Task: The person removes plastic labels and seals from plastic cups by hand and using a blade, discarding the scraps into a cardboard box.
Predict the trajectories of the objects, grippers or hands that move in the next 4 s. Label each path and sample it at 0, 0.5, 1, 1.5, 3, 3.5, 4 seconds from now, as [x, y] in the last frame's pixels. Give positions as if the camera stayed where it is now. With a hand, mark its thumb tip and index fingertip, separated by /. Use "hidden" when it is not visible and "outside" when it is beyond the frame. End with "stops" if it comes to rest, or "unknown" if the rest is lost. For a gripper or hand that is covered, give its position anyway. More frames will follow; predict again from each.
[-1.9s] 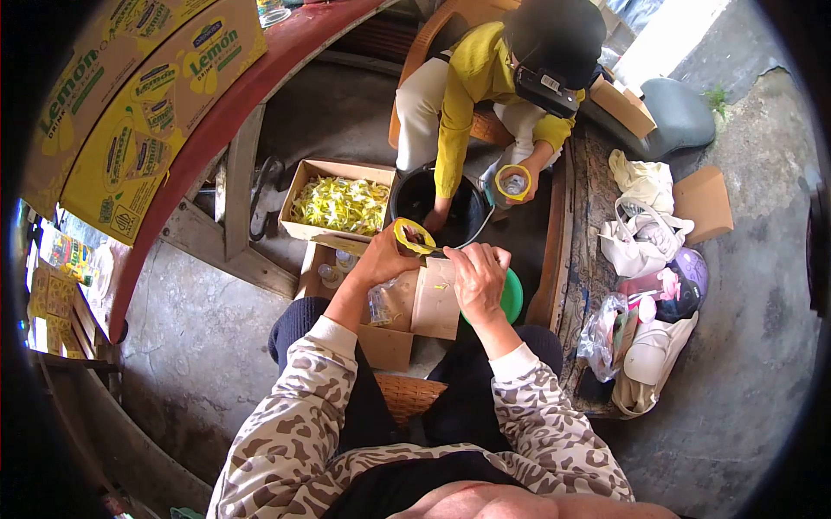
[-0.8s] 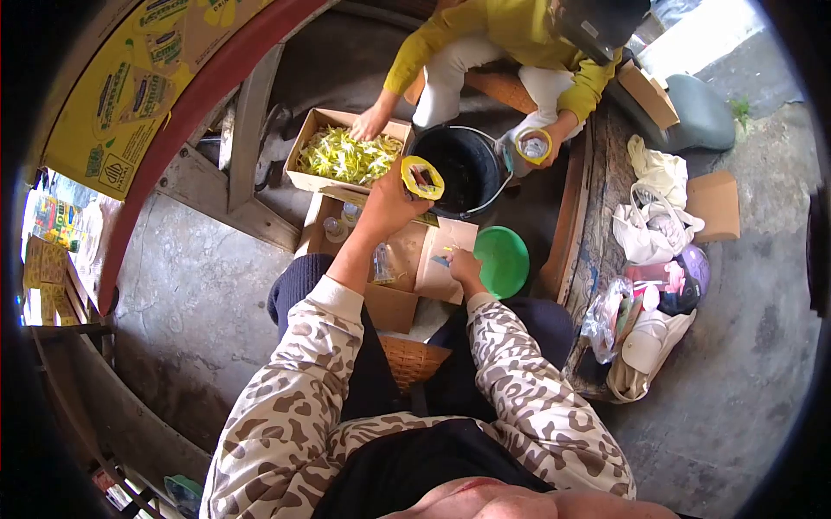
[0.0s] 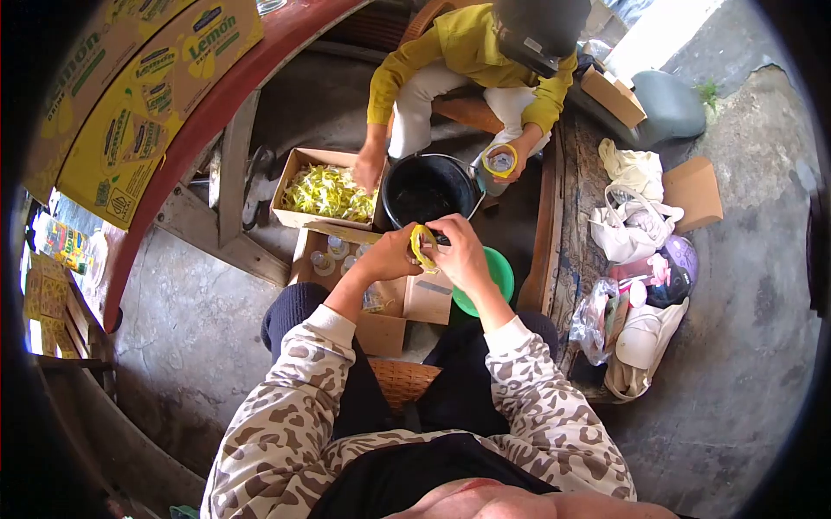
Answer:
clear plastic cup with yellow rim: [421, 248] [433, 247] [439, 247] [430, 258] [437, 248] [437, 258] [438, 260]
left hand: [423, 271]/[423, 238] [440, 268]/[438, 235] [442, 264]/[435, 235] [433, 275]/[427, 241] [446, 270]/[439, 237] [444, 276]/[433, 245] [444, 276]/[441, 253]
right hand: [424, 250]/[432, 228] [444, 231]/[442, 229] [448, 221]/[450, 220] [437, 246]/[443, 243] [454, 231]/[455, 237] [447, 242]/[450, 235] [442, 242]/[448, 243]

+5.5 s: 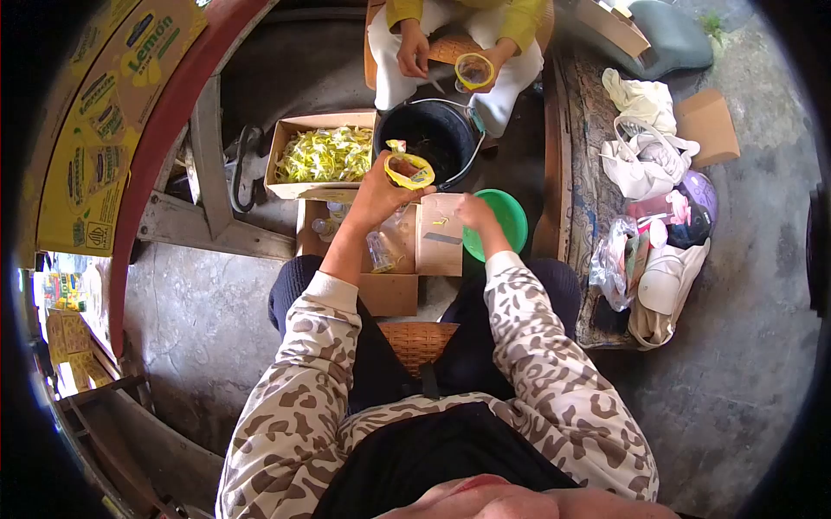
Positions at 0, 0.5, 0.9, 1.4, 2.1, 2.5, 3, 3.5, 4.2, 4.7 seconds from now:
clear plastic cup with yellow rim: [406, 174] [371, 155] [370, 154] [368, 153] [347, 169] [333, 183] [347, 196] [371, 220] stops
thin metal blade: [443, 237] [436, 236] [444, 231] [449, 214] [407, 229] [403, 231] [396, 233] [419, 237] [411, 213] [414, 216]
left hand: [431, 190]/[406, 161] [397, 162]/[375, 150] [395, 160]/[373, 148] [392, 160]/[367, 147] [372, 181]/[347, 161] [358, 195]/[330, 171] [362, 211]/[336, 191] [383, 235]/[367, 209] [388, 227]/[371, 197] [385, 232]/[371, 209]
right hand: [452, 209]/[456, 201] [450, 244]/[464, 231] [458, 237]/[467, 231] [465, 223]/[466, 221] [436, 222]/[432, 223] [418, 233]/[420, 231] [427, 216]/[424, 213] [443, 214]/[445, 209] [432, 229]/[422, 221] [429, 235]/[421, 223]

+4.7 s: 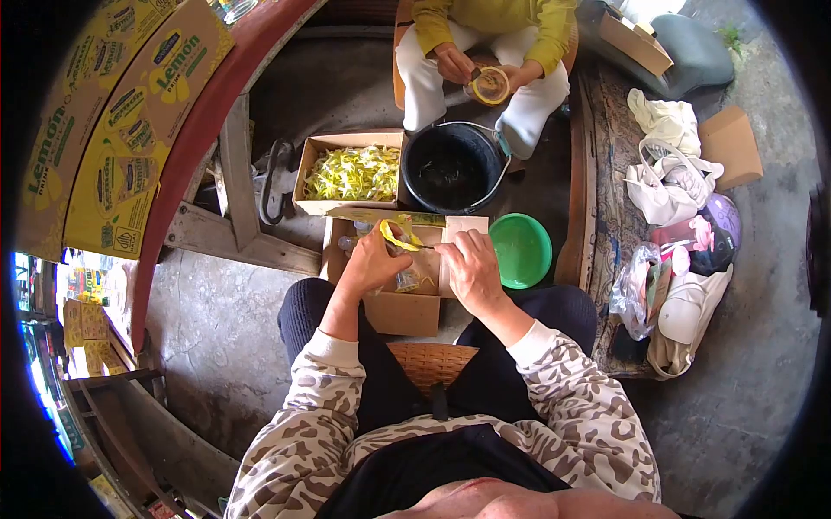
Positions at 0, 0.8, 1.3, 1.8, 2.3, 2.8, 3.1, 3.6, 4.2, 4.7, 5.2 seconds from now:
left hand: [406, 255]/[393, 232] [405, 263]/[399, 238] [404, 258]/[397, 230] [414, 259]/[396, 239] [420, 264]/[407, 241] [411, 257]/[407, 239] [417, 260]/[408, 236] [414, 258]/[414, 238] [407, 246]/[393, 220] [409, 250]/[400, 225] [405, 244]/[384, 214]

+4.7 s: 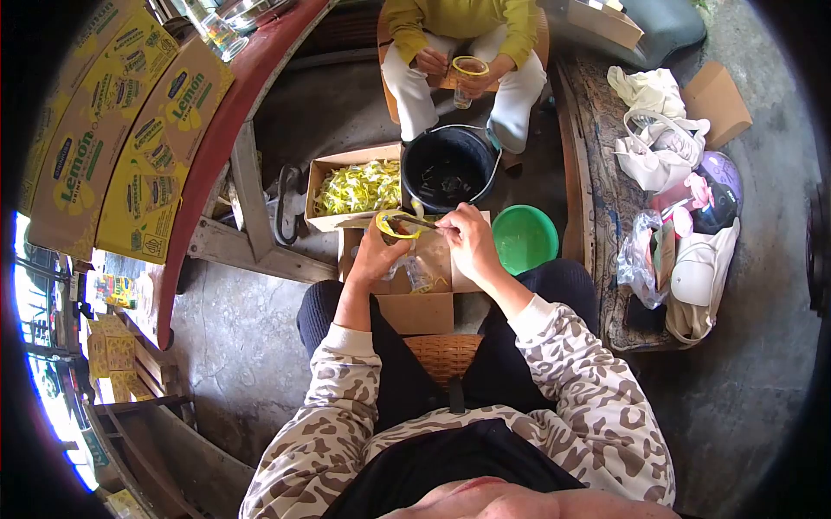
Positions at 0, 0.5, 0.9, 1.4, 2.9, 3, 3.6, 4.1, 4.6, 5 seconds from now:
clear plastic cup with yellow rim: [396, 230] [394, 229] [401, 233] [397, 234] [394, 226] [399, 216] [425, 165] [439, 169] [427, 191] [388, 217]
thin metal blade: [422, 223] [417, 226] [424, 229] [421, 228] [434, 208] [442, 194] [494, 162] [506, 156] [488, 173] [428, 206]
left hand: [409, 240]/[400, 220] [405, 235]/[384, 212] [410, 244]/[410, 228] [402, 238]/[404, 227] [411, 230]/[392, 216] [413, 224]/[391, 208] [416, 166]/[421, 154] [427, 167]/[434, 157] [433, 210]/[421, 181] [408, 229]/[386, 207]
right hand: [445, 230]/[442, 228] [442, 245]/[436, 232] [441, 236]/[438, 230] [446, 233]/[442, 230] [455, 217]/[455, 218] [470, 204]/[470, 203] [510, 179]/[515, 175] [519, 174]/[525, 171] [506, 187]/[508, 184] [449, 218]/[450, 214]

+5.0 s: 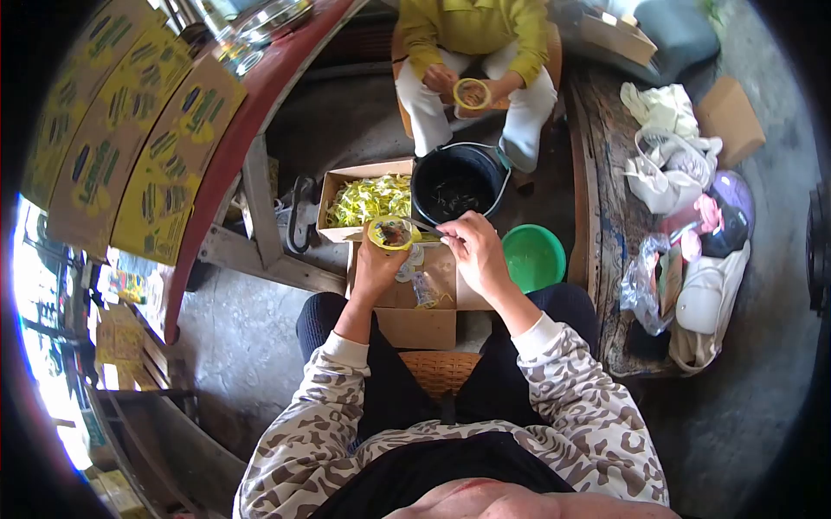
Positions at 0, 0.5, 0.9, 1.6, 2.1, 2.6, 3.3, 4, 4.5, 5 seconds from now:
thin metal blade: [426, 227] [414, 240] [413, 241] [418, 244] [419, 242] [419, 235] [417, 245] [420, 240] [423, 234] [427, 237]
left hand: [409, 247]/[388, 225] [400, 245]/[372, 220] [402, 246]/[378, 227] [413, 255]/[389, 232] [415, 251]/[394, 234] [403, 249]/[385, 227] [419, 264]/[403, 230] [410, 268]/[409, 245] [401, 251]/[395, 232] [412, 257]/[399, 228]
right hand: [447, 239]/[447, 235] [433, 251]/[426, 246] [432, 250]/[425, 245] [439, 259]/[427, 247] [440, 247]/[434, 243] [441, 240]/[435, 238] [434, 249]/[429, 246] [441, 242]/[436, 243] stops

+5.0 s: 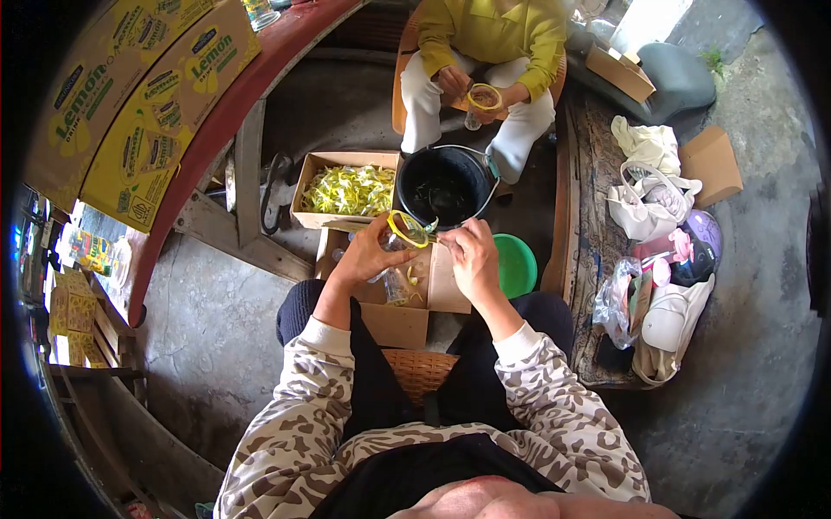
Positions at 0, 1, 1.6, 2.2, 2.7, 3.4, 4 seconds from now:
clear plastic cup with yellow rim: [404, 234] [396, 239] [398, 234] [394, 239] [397, 247] [383, 270] [386, 270]
thin metal blade: [431, 235] [423, 241] [425, 238] [428, 239] [427, 245] [419, 254] [418, 258]
left hand: [414, 253]/[400, 221] [405, 262]/[399, 241] [399, 253]/[391, 231] [401, 259]/[404, 246] [402, 265]/[406, 255] [403, 272]/[394, 263] [405, 277]/[395, 265]
right hand: [447, 242]/[445, 239] [445, 255]/[440, 251] [445, 248]/[441, 247] [450, 249]/[445, 246] [446, 250]/[442, 250] [438, 257]/[435, 254] [436, 261]/[434, 257]

